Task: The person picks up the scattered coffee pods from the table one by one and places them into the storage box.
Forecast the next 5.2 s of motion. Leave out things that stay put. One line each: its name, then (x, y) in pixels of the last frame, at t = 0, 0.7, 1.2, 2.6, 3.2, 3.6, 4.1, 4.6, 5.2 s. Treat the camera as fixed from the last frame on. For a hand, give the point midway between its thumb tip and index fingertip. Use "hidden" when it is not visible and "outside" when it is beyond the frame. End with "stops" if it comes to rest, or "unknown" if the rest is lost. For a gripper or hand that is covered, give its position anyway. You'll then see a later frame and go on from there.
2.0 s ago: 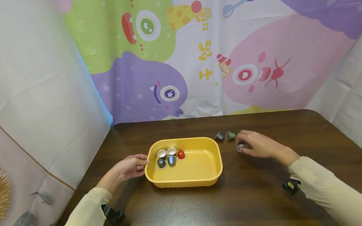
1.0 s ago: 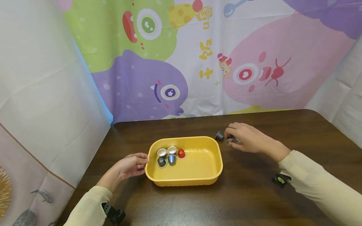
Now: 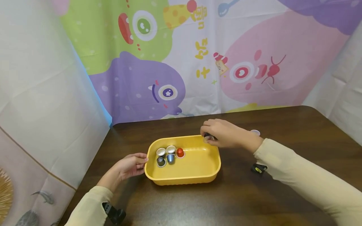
black coffee pod: (208, 138) (195, 142) (185, 147) (176, 159) stops
right hand: (202, 137) (191, 140) (183, 145) (175, 155) (173, 155) (175, 154) (182, 147) (200, 137) (225, 129)

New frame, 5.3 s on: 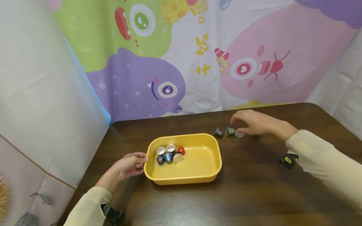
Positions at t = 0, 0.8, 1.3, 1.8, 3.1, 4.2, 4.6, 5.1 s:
wide silver-lidded coffee pod: (256, 136) (256, 136) (256, 132) (256, 133) (250, 139) (240, 139) (238, 139) (232, 135)
right hand: (230, 128) (245, 129) (247, 132) (247, 133) (242, 140) (233, 139) (230, 137) (224, 135)

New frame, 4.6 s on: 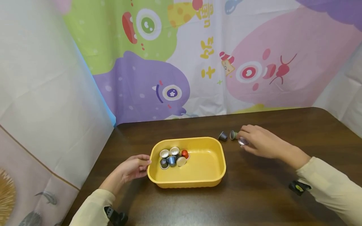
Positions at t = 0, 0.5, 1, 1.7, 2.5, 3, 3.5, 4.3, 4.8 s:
wide silver-lidded coffee pod: (243, 142) (236, 138) (226, 137) (209, 139) (192, 145) hidden hidden (192, 152) (192, 152)
right hand: (235, 141) (229, 139) (219, 137) (203, 140) (191, 145) (191, 149) (189, 151) (190, 149) (201, 142)

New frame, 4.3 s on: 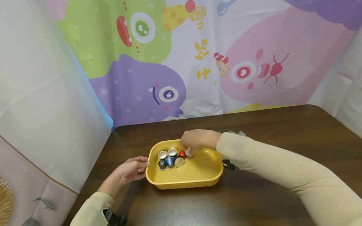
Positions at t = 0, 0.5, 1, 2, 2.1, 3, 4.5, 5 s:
olive-gold coffee pod: (242, 134) (242, 134) (242, 134) (242, 134) (242, 134) (240, 136) (238, 144) (237, 144)
right hand: (187, 149) (198, 142) (212, 134) (235, 131) (236, 132) (235, 134) (232, 141) (231, 141)

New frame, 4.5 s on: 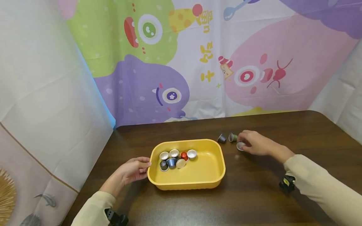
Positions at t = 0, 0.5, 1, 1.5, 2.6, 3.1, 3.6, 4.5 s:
olive-gold coffee pod: (241, 146) (240, 146) (238, 146) (234, 144) (207, 143) (196, 145) (189, 149) (187, 162)
right hand: (235, 144) (233, 143) (232, 142) (228, 142) (202, 142) (192, 144) (185, 147) (186, 157)

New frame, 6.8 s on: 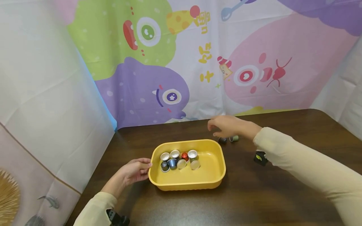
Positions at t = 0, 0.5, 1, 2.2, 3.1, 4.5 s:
right hand: (209, 133) (220, 131) (226, 135) (227, 138) (226, 140) (222, 136)

